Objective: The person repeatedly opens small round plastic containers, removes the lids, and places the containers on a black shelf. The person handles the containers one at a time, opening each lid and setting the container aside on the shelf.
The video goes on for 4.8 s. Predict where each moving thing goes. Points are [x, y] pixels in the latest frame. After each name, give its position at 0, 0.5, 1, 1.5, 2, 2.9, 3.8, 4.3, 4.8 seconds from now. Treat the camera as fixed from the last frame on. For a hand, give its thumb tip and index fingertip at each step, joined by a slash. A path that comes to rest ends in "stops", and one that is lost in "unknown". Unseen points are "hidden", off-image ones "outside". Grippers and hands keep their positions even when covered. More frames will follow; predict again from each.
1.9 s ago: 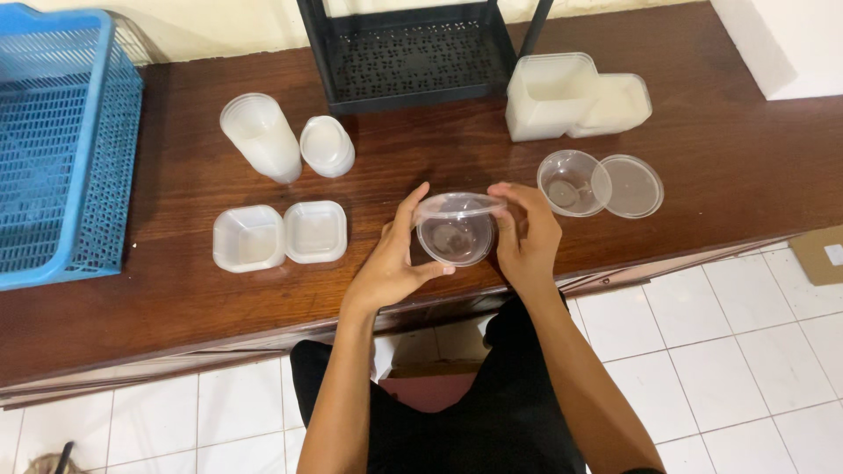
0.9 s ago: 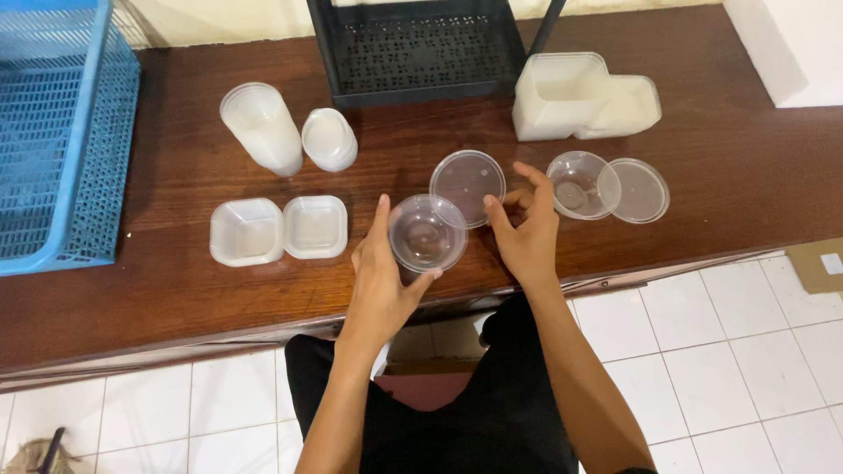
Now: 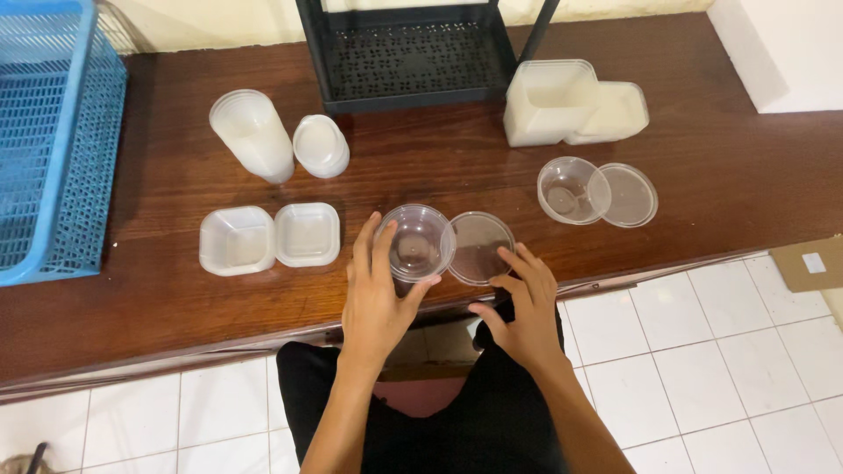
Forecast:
clear round plastic container with hinged lid: [416, 242] [475, 232] [588, 184] [579, 187] [567, 183] [564, 174] stops
left hand: [438, 280]/[389, 221] [497, 272]/[464, 200] [611, 226]/[609, 171] [608, 226]/[596, 171] [600, 225]/[579, 157] [442, 276]/[440, 259] [421, 47]/[425, 19] outside unknown
right hand: [472, 305]/[495, 280] [561, 292]/[571, 295] [662, 224]/[668, 221] [615, 218]/[662, 186] [617, 216]/[651, 198] [454, 272]/[449, 262] [442, 40]/[445, 16] outside unknown

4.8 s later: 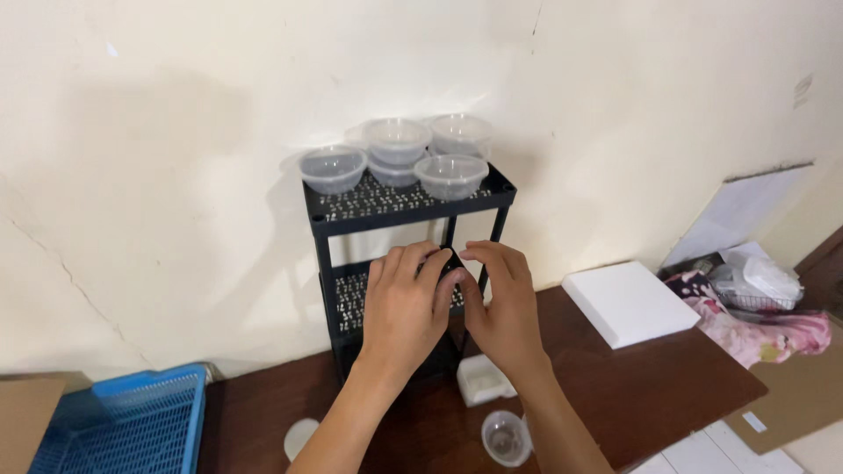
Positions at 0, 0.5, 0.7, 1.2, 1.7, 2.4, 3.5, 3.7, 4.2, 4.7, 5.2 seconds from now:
clear round plastic container with hinged lid: [450, 175] [450, 175] [449, 143] [443, 147] [442, 143] [450, 231] [437, 448] [433, 467] outside outside outside
left hand: [457, 278]/[447, 254] [441, 201]/[426, 170] [434, 194]/[423, 170] [430, 194]/[430, 180] [426, 193]/[429, 174] [450, 279]/[439, 258] outside/[432, 451] outside/[429, 466] outside outside outside/[421, 469]
right hand: [462, 274]/[465, 253] [456, 205]/[482, 166] [462, 197]/[479, 162] [467, 196]/[478, 170] [472, 189]/[477, 169] [486, 274]/[491, 254] [463, 473]/[465, 456] outside/[456, 468] outside outside outside

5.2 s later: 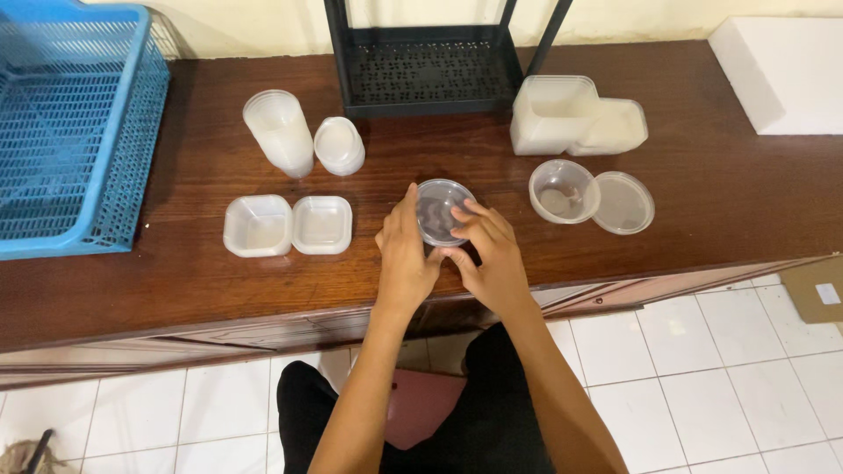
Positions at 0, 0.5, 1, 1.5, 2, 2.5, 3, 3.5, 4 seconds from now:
right hand: [441, 250]/[455, 235] [435, 256]/[446, 228] [435, 246]/[435, 224] [433, 259]/[444, 233] [438, 253]/[443, 233] [436, 256]/[431, 230] stops

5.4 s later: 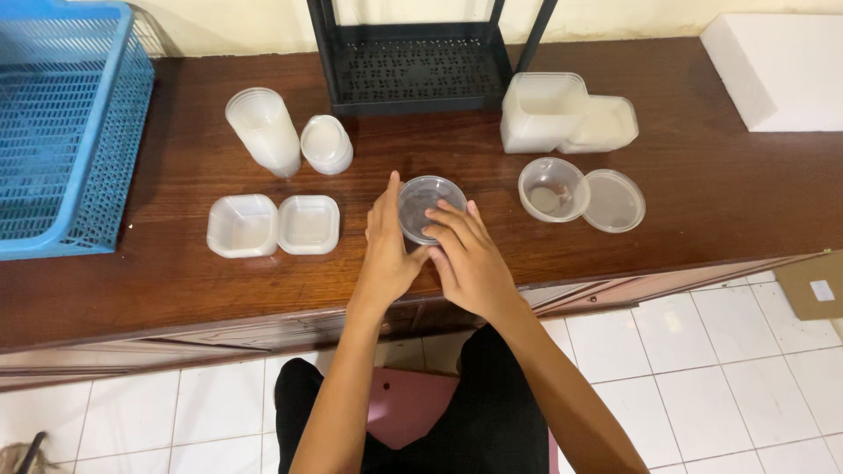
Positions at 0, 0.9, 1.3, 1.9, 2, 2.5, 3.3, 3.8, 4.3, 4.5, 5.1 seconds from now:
left hand: [436, 248]/[393, 173] [439, 248]/[392, 178] [435, 247]/[386, 171] [444, 254]/[395, 181] [436, 247]/[391, 174] [438, 249]/[398, 183] [440, 255]/[408, 186] [437, 255]/[407, 188] [443, 259]/[401, 184] [434, 253]/[404, 181] [444, 258]/[405, 191]

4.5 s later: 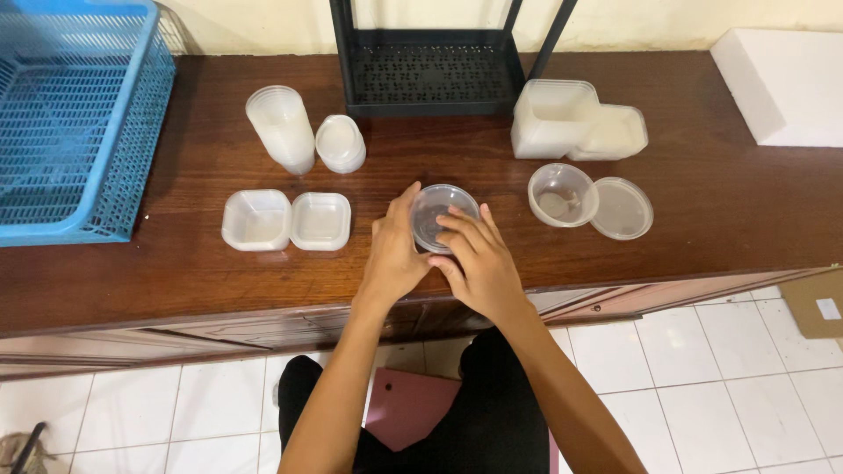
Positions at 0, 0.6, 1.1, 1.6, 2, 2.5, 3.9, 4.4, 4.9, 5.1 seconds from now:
clear round plastic container with hinged lid: [444, 217] [445, 217] [448, 219] [447, 219] [450, 223] [447, 226] [446, 233] [446, 236] stops
left hand: [443, 253]/[417, 182] [454, 259]/[418, 192] [449, 256]/[423, 190] [450, 258]/[426, 190] [458, 264]/[428, 195] [453, 266]/[430, 194] [447, 276]/[434, 195] [439, 277]/[438, 197] [444, 285]/[428, 191] [442, 287]/[428, 193]
right hand: [435, 257]/[437, 240] [444, 246]/[437, 236] [433, 257]/[429, 236] [436, 256]/[435, 235] [440, 253]/[441, 236] [432, 260]/[438, 241] [457, 256]/[458, 232] [463, 268]/[465, 225] [467, 232]/[473, 220] [473, 225]/[478, 223]

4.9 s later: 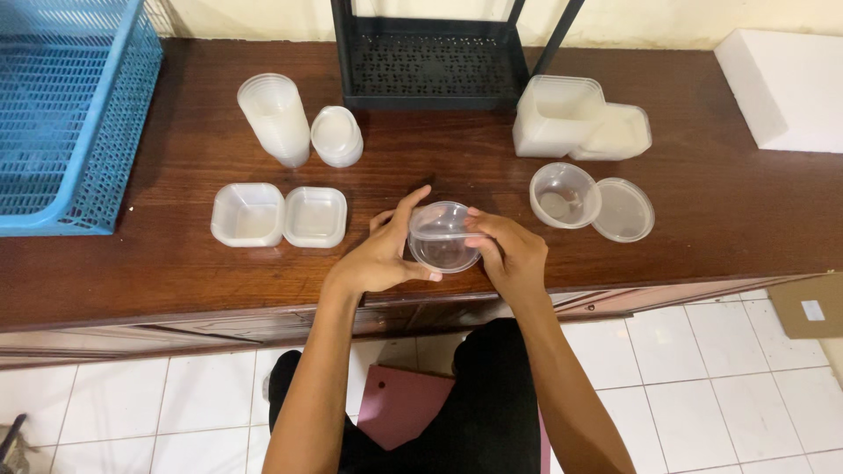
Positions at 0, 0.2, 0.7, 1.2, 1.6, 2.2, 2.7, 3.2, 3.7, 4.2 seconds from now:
clear round plastic container with hinged lid: [445, 240] [445, 242] [447, 249] [446, 253] [417, 254] [411, 252] [415, 248] [549, 212] [586, 179] [594, 187]
left hand: [440, 286]/[426, 189] [439, 289]/[426, 191] [435, 292]/[435, 197] [434, 297]/[431, 197] [424, 299]/[388, 216] [421, 301]/[355, 225] [444, 285]/[373, 232] [557, 261]/[514, 183] [592, 223]/[581, 162] [530, 222]/[526, 199]
right hand: [466, 234]/[473, 222] [473, 227]/[478, 224] [476, 228]/[485, 220] [505, 206]/[521, 190] [489, 234]/[498, 228] [469, 296]/[490, 270] [472, 290]/[491, 288] [595, 271]/[622, 281] [616, 221]/[640, 222] [573, 247]/[584, 241]

